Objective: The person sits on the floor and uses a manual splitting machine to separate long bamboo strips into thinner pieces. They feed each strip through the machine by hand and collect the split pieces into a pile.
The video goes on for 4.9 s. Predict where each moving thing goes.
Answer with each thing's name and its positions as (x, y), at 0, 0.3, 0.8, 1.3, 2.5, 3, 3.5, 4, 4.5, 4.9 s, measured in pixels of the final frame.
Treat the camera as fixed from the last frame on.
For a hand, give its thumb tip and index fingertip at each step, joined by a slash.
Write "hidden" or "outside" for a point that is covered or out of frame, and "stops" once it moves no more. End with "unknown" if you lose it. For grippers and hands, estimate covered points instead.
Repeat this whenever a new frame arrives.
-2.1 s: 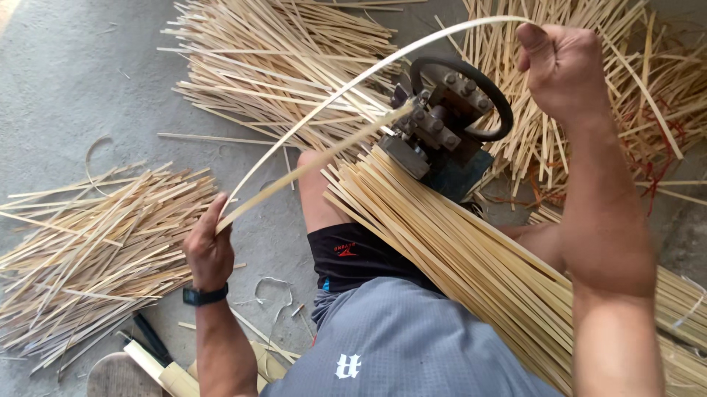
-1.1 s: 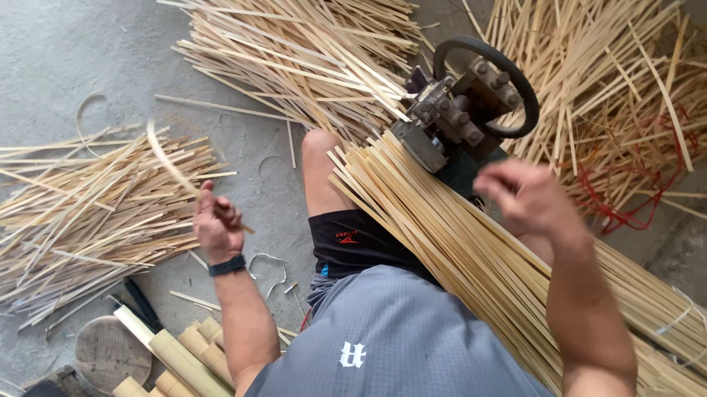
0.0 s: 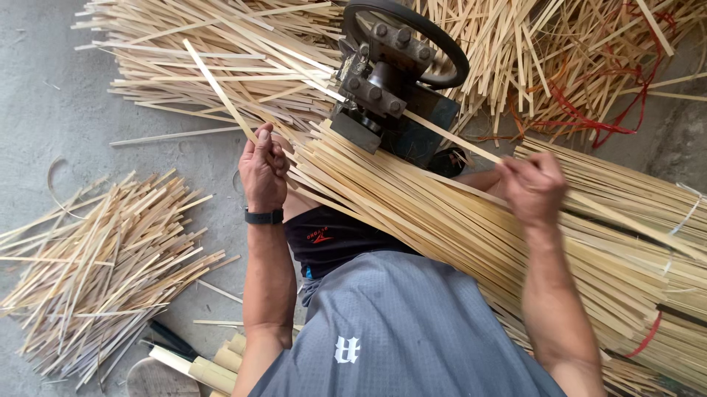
split bamboo strip: (226, 101) (228, 99) (262, 56) (238, 55) (199, 60) (216, 66) (225, 60) (233, 57) (241, 60) (235, 61)
long flat bamboo strip: (519, 168) (484, 150) (452, 142) hidden hidden hidden hidden hidden hidden hidden
long flat bamboo strip: hidden hidden hidden (534, 207) (511, 104) hidden hidden hidden hidden hidden
long flat bamboo strip: hidden hidden hidden hidden hidden hidden (520, 175) (464, 136) hidden hidden
left hand: (262, 134)/(268, 127) (268, 133)/(274, 130) (307, 66)/(314, 71) (276, 57)/(287, 50) (258, 74)/(259, 75) (273, 76)/(274, 73) (281, 73)/(284, 73) (293, 74)/(296, 75) (295, 76)/(298, 77) (289, 78)/(292, 78)
right hand: (503, 162)/(509, 159) (491, 156)/(496, 151) (503, 166)/(507, 170) (470, 186)/(469, 183) (527, 109)/(545, 90) (453, 193)/(455, 186) (511, 171)/(518, 165) (436, 182)/(440, 175) (437, 197)/(441, 193) (475, 190)/(478, 189)

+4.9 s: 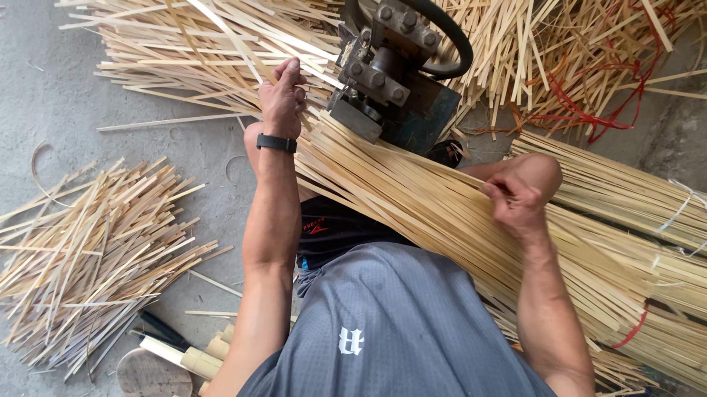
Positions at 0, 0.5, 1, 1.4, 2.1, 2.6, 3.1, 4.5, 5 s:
split bamboo strip: (237, 42) (239, 45) (249, 38) (250, 38) (241, 44) (244, 49) (185, 54) (186, 67) (198, 63)
long flat bamboo strip: (486, 185) (486, 151) (498, 160) (438, 112) hidden hidden hidden hidden hidden
long flat bamboo strip: hidden (486, 209) (464, 217) (487, 191) (518, 173) (426, 105) hidden hidden hidden
long flat bamboo strip: hidden hidden hidden hidden hidden (486, 185) (527, 170) hidden hidden
long flat bamboo strip: hidden hidden hidden hidden hidden hidden hidden (517, 168) (448, 129)
left hand: (295, 61)/(297, 61) (294, 66)/(297, 65) (297, 68)/(301, 67) (296, 62)/(300, 64) (285, 73)/(288, 72) (289, 74)/(293, 72) (219, 66)/(238, 60) (237, 82)/(260, 75) (246, 84)/(267, 79)
right hand: (482, 185)/(485, 184) (530, 172)/(531, 171) (460, 167)/(460, 154) (496, 196)/(491, 194) (444, 135)/(448, 120) (474, 178)/(476, 179) (515, 163)/(520, 161) (469, 139)/(476, 138) (440, 177)/(442, 173)

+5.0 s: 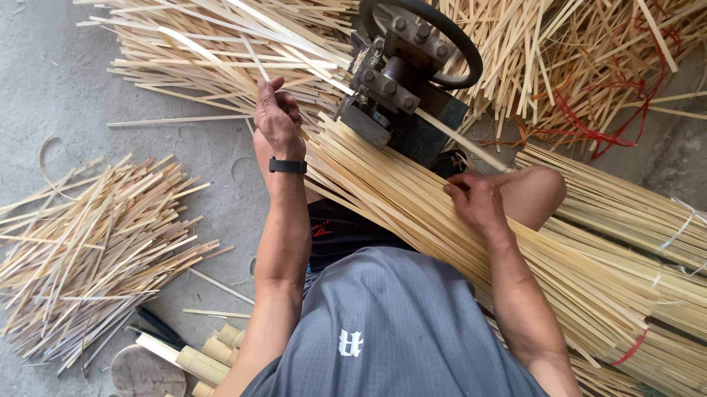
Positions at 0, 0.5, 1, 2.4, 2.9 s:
split bamboo strip: (215, 62) (249, 40) (281, 26) (232, 24) (268, 27)
long flat bamboo strip: hidden (517, 198) (515, 177) hidden hidden
long flat bamboo strip: hidden hidden hidden (533, 179) (486, 158)
left hand: (261, 85)/(282, 81) (284, 66)/(302, 66) (318, 49)/(325, 53) (271, 39)/(283, 32) (294, 45)/(306, 43)
right hand: (448, 186)/(450, 183) (515, 195)/(518, 195) (481, 159)/(483, 152) (535, 176)/(537, 176) (498, 178)/(512, 178)

